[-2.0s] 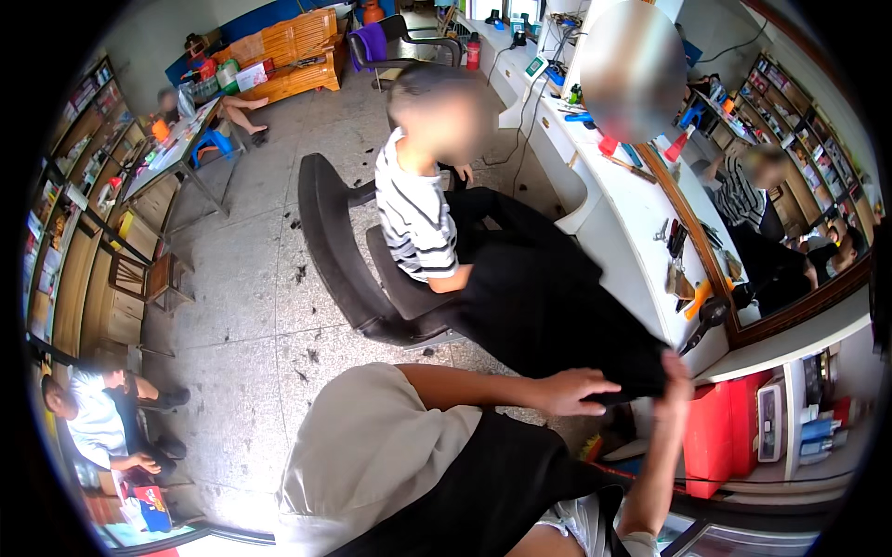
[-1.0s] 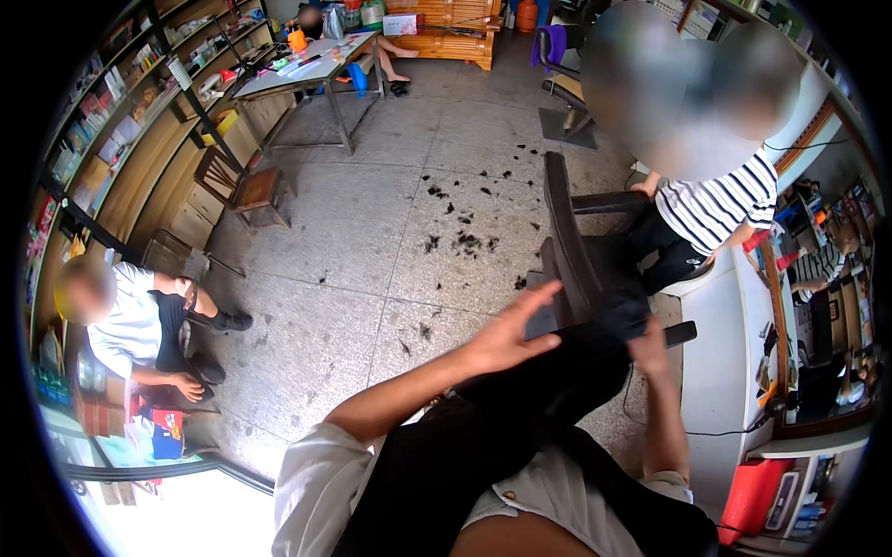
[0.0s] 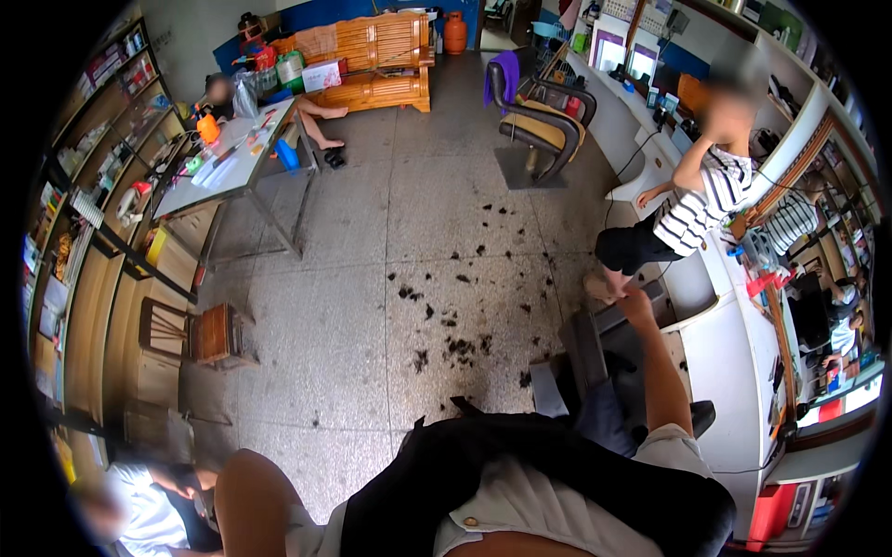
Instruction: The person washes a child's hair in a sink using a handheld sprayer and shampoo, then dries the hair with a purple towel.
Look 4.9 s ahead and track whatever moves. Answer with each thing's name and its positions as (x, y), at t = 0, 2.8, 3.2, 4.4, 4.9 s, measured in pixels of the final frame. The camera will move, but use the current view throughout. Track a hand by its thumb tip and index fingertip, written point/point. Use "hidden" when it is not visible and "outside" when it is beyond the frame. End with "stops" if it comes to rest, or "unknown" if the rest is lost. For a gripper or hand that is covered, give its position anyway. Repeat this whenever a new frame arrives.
right hand: (615, 302)/(620, 290) (464, 118)/(467, 121) (467, 82)/(469, 84) (503, 44)/(503, 45) (485, 34)/(486, 36)

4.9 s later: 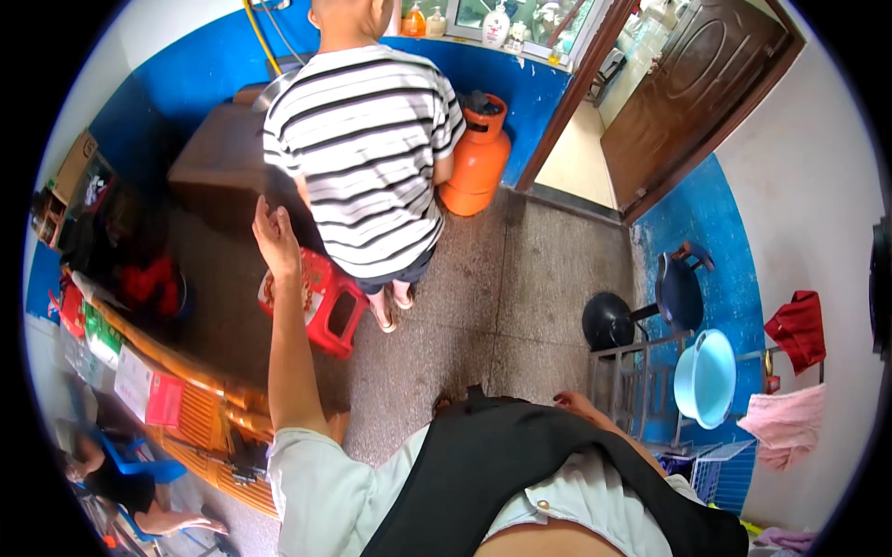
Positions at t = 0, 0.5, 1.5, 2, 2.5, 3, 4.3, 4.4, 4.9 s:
dark cloth with orange and green stripes: (414, 95) (414, 95) (417, 87) (439, 93) hidden hidden hidden hidden hidden
black handheld sprayer with metal hose: hidden hidden (388, 116) (388, 116) (388, 116) (379, 142) (364, 58) stops
chrome faucet lever: hidden hidden (375, 124) (375, 124) (374, 149) (370, 135) stops
left hand: (284, 210)/(266, 199) (301, 124)/(274, 117) (271, 175)/(256, 181) (370, 141)/(357, 138) (366, 152)/(354, 159) (349, 159)/(330, 163) (381, 77)/(371, 71) (374, 89)/(367, 83) (364, 112)/(363, 114)
right hand: (555, 407)/(553, 400) (575, 309)/(573, 309) (446, 113)/(438, 98) (462, 97)/(448, 96) (421, 98)/(412, 98) (385, 139)/(374, 141) (374, 61)/(357, 53) (373, 62)/(356, 56) (378, 67)/(361, 66)

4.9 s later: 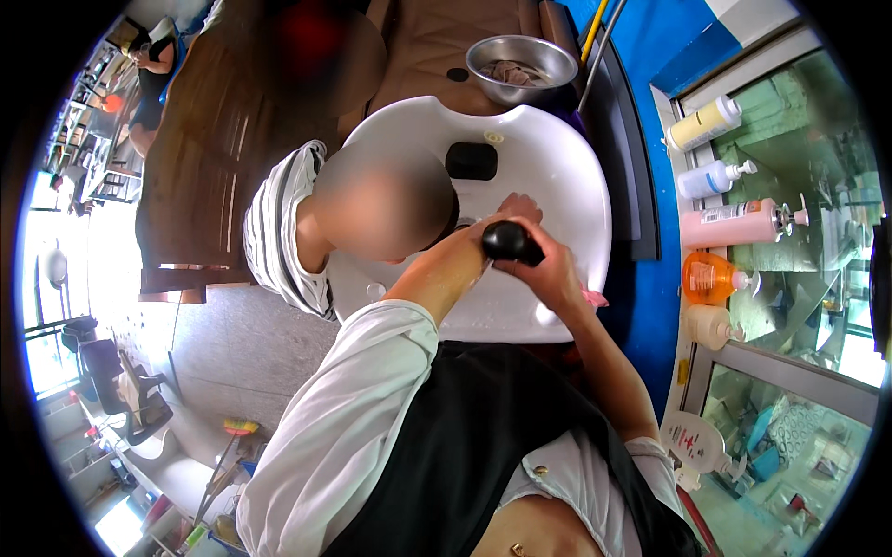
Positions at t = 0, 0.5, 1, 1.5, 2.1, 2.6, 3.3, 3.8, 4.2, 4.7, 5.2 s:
black handheld sprayer with metal hose: (509, 242) (488, 231) (533, 184) (502, 174) (646, 272) (619, 231) (628, 263) (550, 200) (473, 174) (363, 173) (391, 173)
left hand: (519, 219)/(519, 217) (515, 225)/(520, 219) (531, 218)/(528, 188) (510, 193)/(495, 171) (640, 289)/(644, 242) (624, 265)/(628, 227) (640, 284)/(629, 239) (563, 224)/(549, 188) (484, 193)/(472, 154) (381, 171)/(356, 162) (408, 173)/(382, 160)
right hand: (484, 273)/(493, 225) (487, 260)/(484, 211) (535, 187)/(544, 171) (531, 212)/(524, 215) (482, 160)/(479, 171) (496, 215)/(495, 208) (501, 166)/(498, 170) (479, 203)/(482, 200) (459, 166)/(454, 158) (383, 210)/(382, 184) (395, 197)/(399, 178)

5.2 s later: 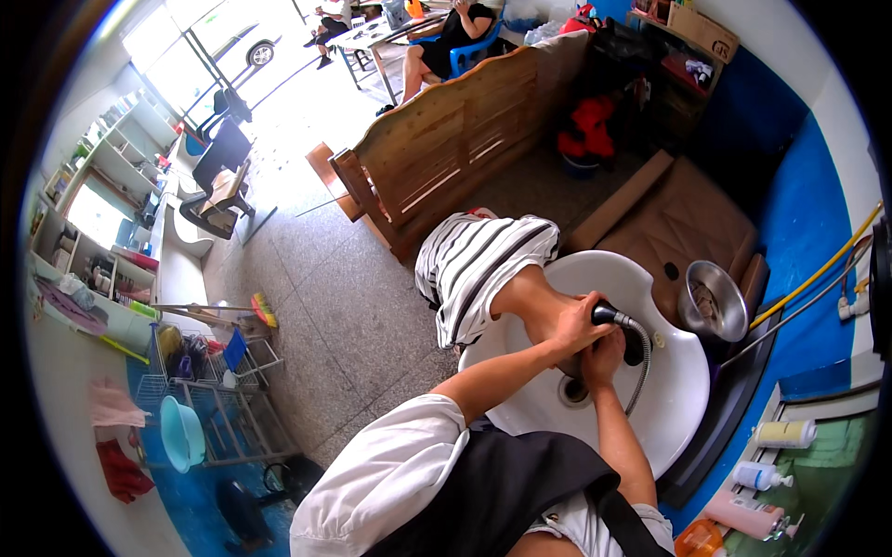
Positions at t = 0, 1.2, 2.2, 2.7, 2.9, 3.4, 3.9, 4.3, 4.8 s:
black handheld sprayer with metal hose: (604, 315) (599, 275) (598, 299) (587, 289) (590, 296) (579, 296) (584, 298) (582, 299) (593, 305)
left hand: (613, 326)/(606, 300) (610, 293)/(601, 277) (602, 317)/(598, 298) (599, 302)/(593, 293) (605, 310)/(600, 300) (601, 306)/(589, 300) (598, 304)/(587, 298) (598, 307)/(586, 298) (610, 313)/(601, 304)
right hand: (590, 331)/(602, 321) (571, 319)/(592, 307) (530, 342)/(522, 316) (587, 329)/(597, 313) (616, 338)/(624, 333) (595, 327)/(596, 332) (585, 326)/(591, 322) (598, 332)/(605, 331) (615, 342)/(623, 338)

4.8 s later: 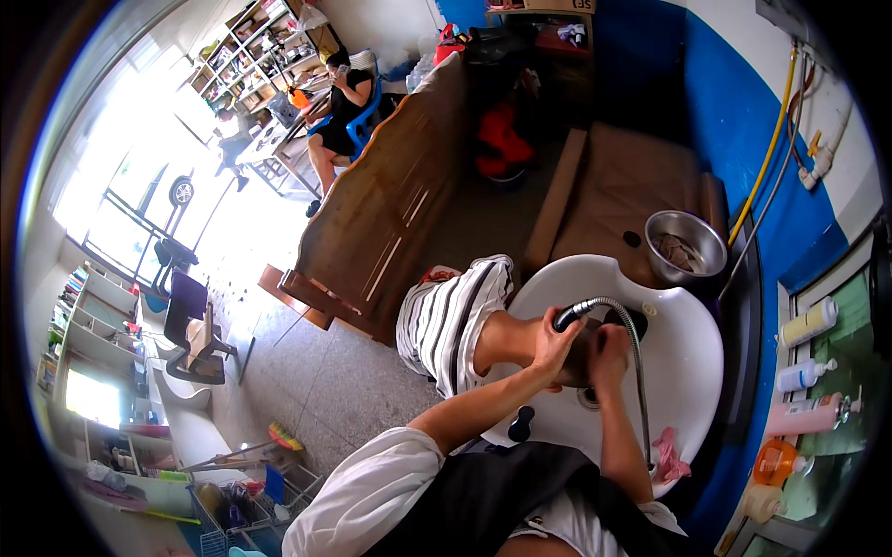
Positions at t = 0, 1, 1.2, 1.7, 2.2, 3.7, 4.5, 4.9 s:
black handheld sprayer with metal hose: (564, 319) (560, 315) (559, 310) (564, 308) (562, 312) (564, 307) (549, 309) (554, 306)
left hand: (583, 319)/(572, 314) (575, 317)/(567, 309) (576, 314)/(569, 306) (584, 312)/(575, 305) (581, 315)/(575, 302) (580, 309)/(566, 304) (566, 306)/(554, 302) (571, 304)/(556, 300)
right hand: (602, 339)/(608, 332) (556, 357)/(570, 321) (594, 311)/(588, 302) (586, 340)/(606, 331) (604, 345)/(598, 336) (572, 319)/(568, 315) (562, 323)/(562, 312) (604, 334)/(591, 331)

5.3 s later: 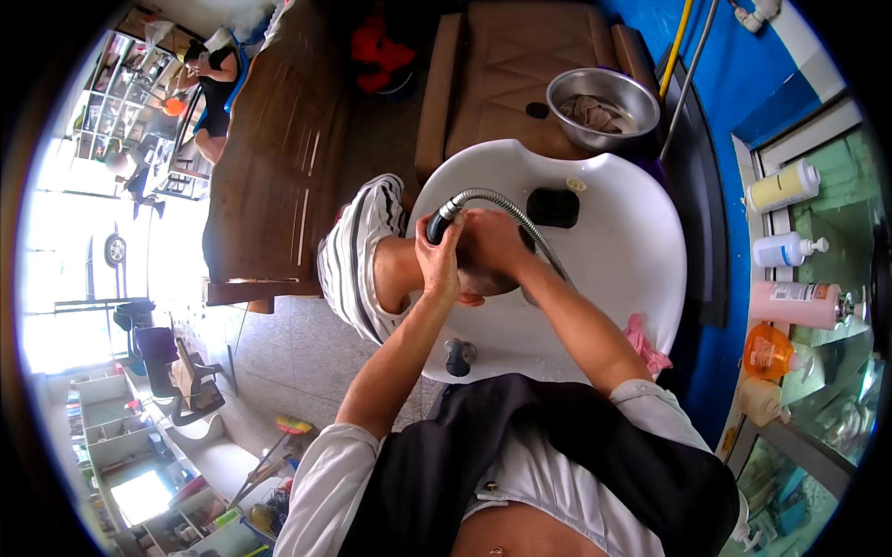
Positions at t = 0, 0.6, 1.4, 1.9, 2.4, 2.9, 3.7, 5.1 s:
black handheld sprayer with metal hose: (439, 226) (424, 242) (469, 266) (474, 272) (529, 304) (588, 312) stops
left hand: (463, 217)/(447, 213) (444, 233)/(430, 230) (490, 275)/(473, 245) (492, 287)/(479, 252) (446, 304)/(437, 261) (429, 283)/(422, 239) (536, 387)/(571, 361) (521, 396)/(555, 366)
right hand: (467, 242)/(456, 228) (476, 270)/(475, 250) (528, 267)/(500, 264) (453, 328)/(456, 320) (577, 311)/(558, 306) (568, 329)/(566, 323) (599, 378)/(600, 376) (622, 339)/(608, 343)

